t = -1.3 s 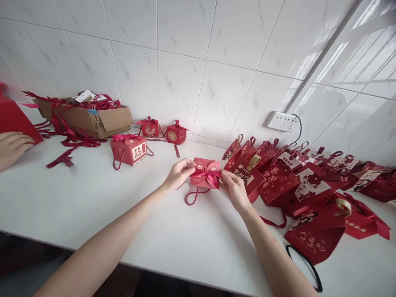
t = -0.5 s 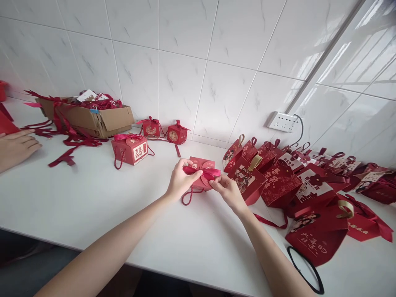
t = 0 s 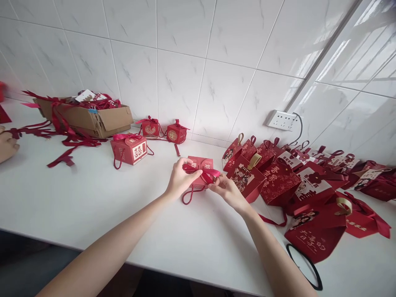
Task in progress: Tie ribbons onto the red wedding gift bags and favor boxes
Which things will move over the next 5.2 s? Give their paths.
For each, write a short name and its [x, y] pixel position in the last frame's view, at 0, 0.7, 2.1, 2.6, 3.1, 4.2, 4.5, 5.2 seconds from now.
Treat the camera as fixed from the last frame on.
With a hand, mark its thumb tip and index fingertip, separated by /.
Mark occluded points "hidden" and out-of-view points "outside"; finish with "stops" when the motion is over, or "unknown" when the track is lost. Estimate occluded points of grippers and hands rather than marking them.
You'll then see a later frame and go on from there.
right hand: [209, 185]/[218, 191] [206, 189]/[215, 194] [185, 195]/[186, 206] [182, 204]/[183, 216] [218, 173]/[220, 174] [220, 175]/[225, 182] [220, 173]/[222, 180] [211, 179]/[211, 190]

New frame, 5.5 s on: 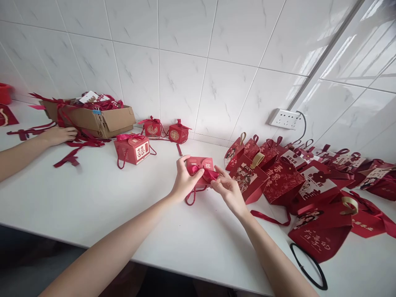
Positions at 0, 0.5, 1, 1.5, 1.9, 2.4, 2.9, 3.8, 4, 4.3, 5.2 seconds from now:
left hand: [202, 169]/[189, 158] [203, 172]/[192, 157] [202, 170]/[191, 154] [205, 174]/[192, 158] [207, 180]/[195, 159] [209, 180]/[198, 159] [208, 182]/[199, 158] [196, 178]/[193, 178] [197, 174]/[189, 175] [200, 175]/[188, 172] [202, 176]/[195, 158]
right hand: [210, 182]/[212, 192] [205, 190]/[212, 193] [210, 182]/[210, 196] [209, 191]/[219, 198] [217, 177]/[218, 182] [218, 174]/[218, 182] [211, 198]/[221, 160] [212, 196]/[217, 161] stops

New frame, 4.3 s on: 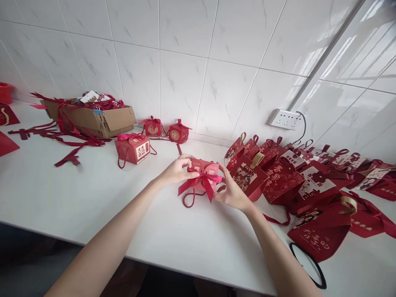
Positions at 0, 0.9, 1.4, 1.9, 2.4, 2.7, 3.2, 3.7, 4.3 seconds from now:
left hand: [200, 175]/[188, 171] [202, 176]/[195, 158] [194, 164]/[191, 165] [190, 171]/[190, 172] [193, 169]/[189, 173] [191, 170]/[191, 170] [193, 169]/[195, 169] [194, 173]/[192, 175] [199, 168]/[191, 171]

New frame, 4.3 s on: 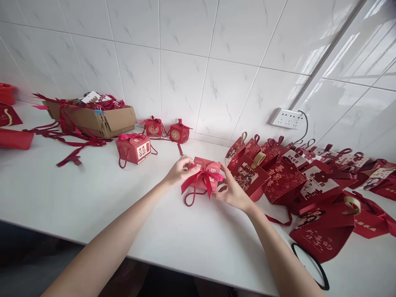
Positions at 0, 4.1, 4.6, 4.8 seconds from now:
red favor box with ribbon bow: [207, 175] hidden outside outside
left hand: [199, 168]/[191, 170] [187, 168]/[188, 168] [187, 172]/[190, 171] [188, 172]/[190, 171]

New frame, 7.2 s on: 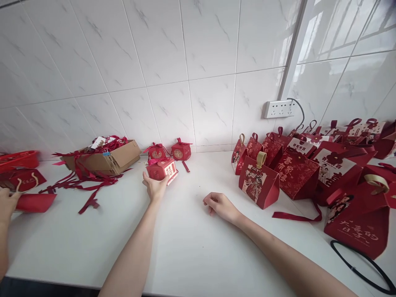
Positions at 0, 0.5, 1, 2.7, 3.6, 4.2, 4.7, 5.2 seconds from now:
red favor box with cream label and ribbon: [163, 172] [228, 177] [241, 230] [219, 191] stops
left hand: [168, 174]/[144, 170] [226, 203]/[213, 178] [216, 205]/[231, 194] unknown
right hand: [205, 200]/[206, 205] [247, 173]/[239, 172] [230, 203]/[239, 205] [232, 181]/[233, 192] [273, 169]/[276, 179] [267, 171]/[261, 185] [230, 191]/[238, 200] [242, 216]/[241, 232]

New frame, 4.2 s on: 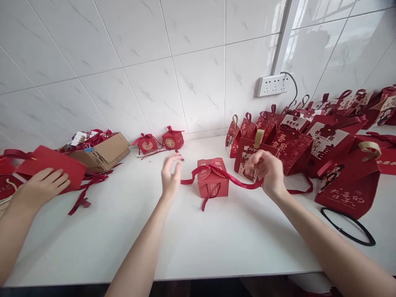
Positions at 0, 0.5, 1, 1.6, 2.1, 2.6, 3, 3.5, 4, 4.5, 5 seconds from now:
red favor box with cream label and ribbon: [212, 178] [212, 179] [213, 179] [214, 178] [214, 184] [216, 190] [223, 193] stops
left hand: [179, 163]/[180, 159] [210, 175]/[208, 180] [200, 176]/[204, 182] [207, 176]/[213, 173] [204, 169]/[203, 171] [198, 173]/[199, 172] [181, 162]/[181, 163] [212, 183]/[205, 184] [206, 174]/[194, 183] [205, 184]/[193, 191] [204, 190]/[191, 192]
right hand: [262, 150]/[255, 166] [225, 175]/[234, 183] [238, 199]/[238, 214] [219, 181]/[229, 192] [221, 175]/[227, 176] [227, 181]/[230, 178] [229, 175]/[235, 181] [230, 178]/[239, 185] [231, 174]/[248, 182] [236, 185]/[242, 186] [236, 184]/[243, 185]

